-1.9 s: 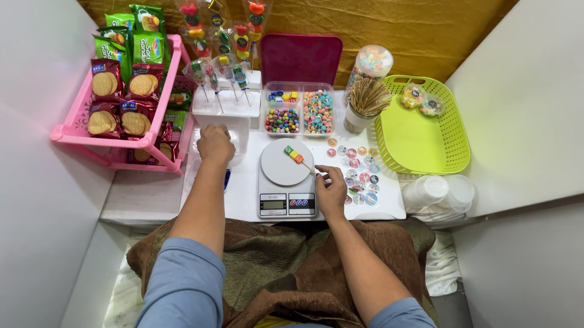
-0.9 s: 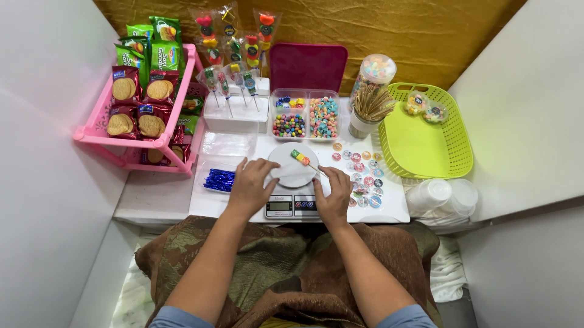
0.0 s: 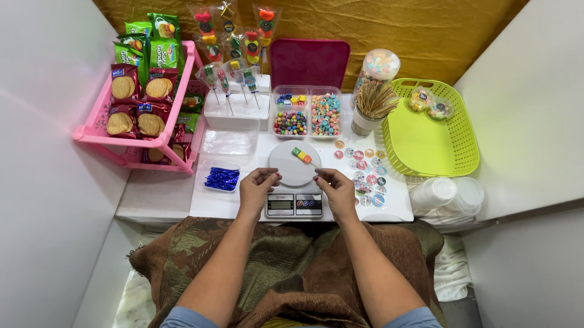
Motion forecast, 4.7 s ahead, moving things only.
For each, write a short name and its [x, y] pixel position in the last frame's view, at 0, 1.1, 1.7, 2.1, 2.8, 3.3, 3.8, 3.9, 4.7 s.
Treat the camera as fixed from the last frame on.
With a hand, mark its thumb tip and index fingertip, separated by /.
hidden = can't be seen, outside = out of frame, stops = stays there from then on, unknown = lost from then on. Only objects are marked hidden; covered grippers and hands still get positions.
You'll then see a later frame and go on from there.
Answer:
colorful bead skewer: [305, 158] [305, 158] [306, 158] [307, 159] [304, 167] [304, 166] [302, 168] [300, 169] [298, 170]
clear plastic bag: [296, 179] [291, 176] [277, 171] [272, 169] stops
left hand: [278, 176]/[276, 171] [285, 176]/[282, 177] [268, 170]/[266, 173] [264, 170]/[261, 172] [262, 169]/[258, 171] [261, 169]/[257, 171] [262, 169]/[258, 171] [263, 170]/[259, 172] [270, 173]/[266, 168]
right hand: [314, 179]/[316, 169] [308, 181]/[309, 179] [328, 176]/[328, 171] [329, 178]/[327, 174] [330, 179]/[327, 175] [330, 179]/[327, 175] [328, 179]/[326, 174] [326, 179]/[324, 174] [333, 180]/[328, 171]

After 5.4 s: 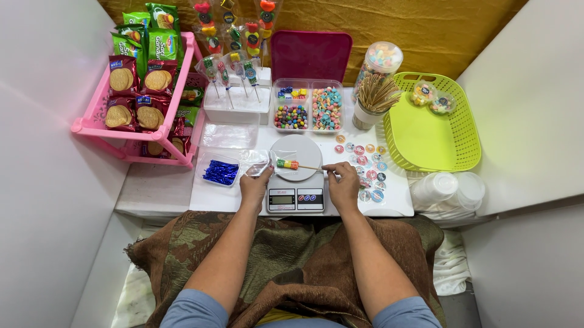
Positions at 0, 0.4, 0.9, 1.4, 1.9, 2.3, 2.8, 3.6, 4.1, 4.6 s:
colorful bead skewer: [293, 165] [289, 167] [287, 166] [283, 166] [277, 166] [277, 166] [277, 166] [280, 166] [292, 157] [292, 158]
clear plastic bag: [272, 161] [272, 161] [274, 162] [276, 165] [281, 167] [283, 168] [283, 169] [287, 170] [296, 161] [296, 161]
left hand: [274, 169]/[268, 167] [272, 167]/[267, 163] [273, 167]/[268, 163] [276, 168]/[270, 163] [281, 171]/[274, 173] [287, 172]/[279, 174] [286, 172]/[279, 173] [289, 175]/[283, 175] [265, 164]/[262, 161] [256, 161]/[260, 162]
right hand: [329, 174]/[322, 170] [326, 176]/[318, 172] [326, 175]/[318, 170] [320, 177]/[313, 172] [315, 180]/[308, 175] [313, 180]/[308, 175] [310, 182]/[313, 170] [311, 184]/[311, 176] [318, 179]/[320, 172] [323, 179]/[324, 163]

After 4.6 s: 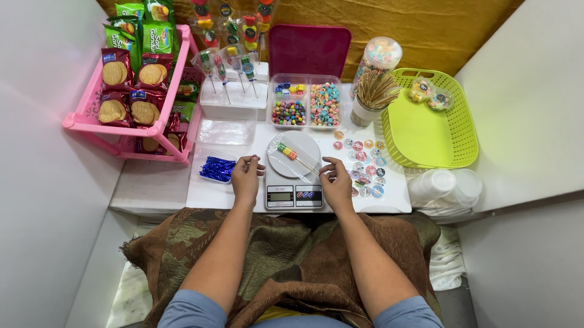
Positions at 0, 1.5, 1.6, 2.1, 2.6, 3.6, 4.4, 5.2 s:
left hand: [254, 157]/[259, 159] [225, 165]/[224, 161] [226, 164]/[225, 160] [225, 161]/[225, 157] [224, 162]/[225, 158] [224, 161]/[225, 157] [226, 163]/[227, 160] [229, 160]/[232, 157]
right hand: [322, 177]/[323, 160] [336, 172]/[330, 160] stops

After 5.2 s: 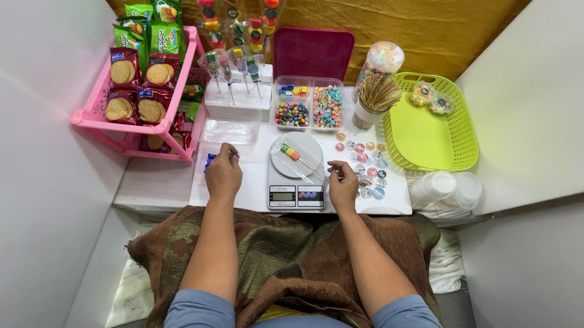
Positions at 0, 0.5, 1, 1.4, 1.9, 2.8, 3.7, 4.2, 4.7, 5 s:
small clear tray of blue twist ties: [219, 162] [233, 164] [233, 163] [226, 162] stops
left hand: [233, 159]/[236, 156] [233, 155]/[235, 152] [240, 155]/[240, 153] [232, 175]/[233, 176] [220, 170]/[223, 170] [293, 178]/[294, 172] [296, 179]/[297, 176] [296, 186]/[300, 183] [294, 185]/[298, 183] [281, 190]/[286, 186]
right hand: [334, 173]/[328, 165] [334, 173]/[328, 165] [334, 173]/[328, 164] [335, 173]/[329, 164] [335, 173]/[329, 164] [305, 177]/[304, 170] [308, 176]/[309, 171] [314, 175]/[314, 173] [317, 174]/[317, 172] [343, 164]/[339, 160]

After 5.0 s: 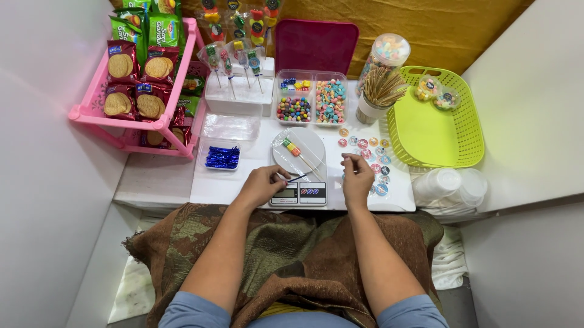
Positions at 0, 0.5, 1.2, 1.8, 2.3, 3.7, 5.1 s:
colorful bead skewer: [295, 150] [295, 150] [305, 144] [278, 154] [268, 149] [289, 160] [294, 160]
clear plastic bag: [298, 154] [298, 154] [307, 148] [283, 156] [275, 153] [289, 158] [293, 158]
blue twist tie: [296, 178] [291, 177] [293, 176] [287, 178] [281, 176] hidden hidden
left hand: [282, 186]/[287, 181] [278, 177]/[282, 175] [283, 172]/[283, 173] [283, 158]/[277, 150] [273, 156]/[268, 148] [295, 169]/[290, 159] [298, 169]/[293, 166]
right hand: [345, 159]/[341, 155] [311, 171]/[322, 159] [322, 169]/[327, 158] [300, 177]/[306, 166] [303, 180]/[305, 165] [307, 174]/[305, 166] [307, 175]/[306, 170]

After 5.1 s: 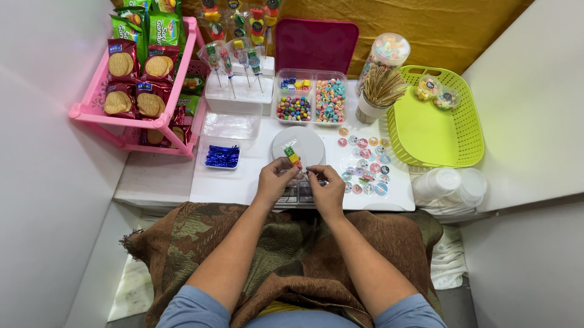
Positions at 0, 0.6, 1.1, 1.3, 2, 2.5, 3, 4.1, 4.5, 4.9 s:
colorful bead skewer: [295, 160] [291, 161] [291, 160] [291, 160] [314, 154] [307, 157] [305, 157] [303, 157] [303, 157] [309, 155]
clear plastic bag: [294, 158] [289, 158] [290, 157] [289, 157] [311, 151] [306, 153] [304, 152] [302, 152] [301, 152] [307, 151]
right hand: [308, 175]/[307, 170] [307, 174]/[309, 165] [304, 174]/[301, 169] [300, 176]/[300, 171] [318, 169]/[318, 166] [312, 171]/[312, 168] [309, 171]/[310, 168] [306, 171]/[307, 167] [308, 172]/[308, 168] [312, 170]/[313, 167]

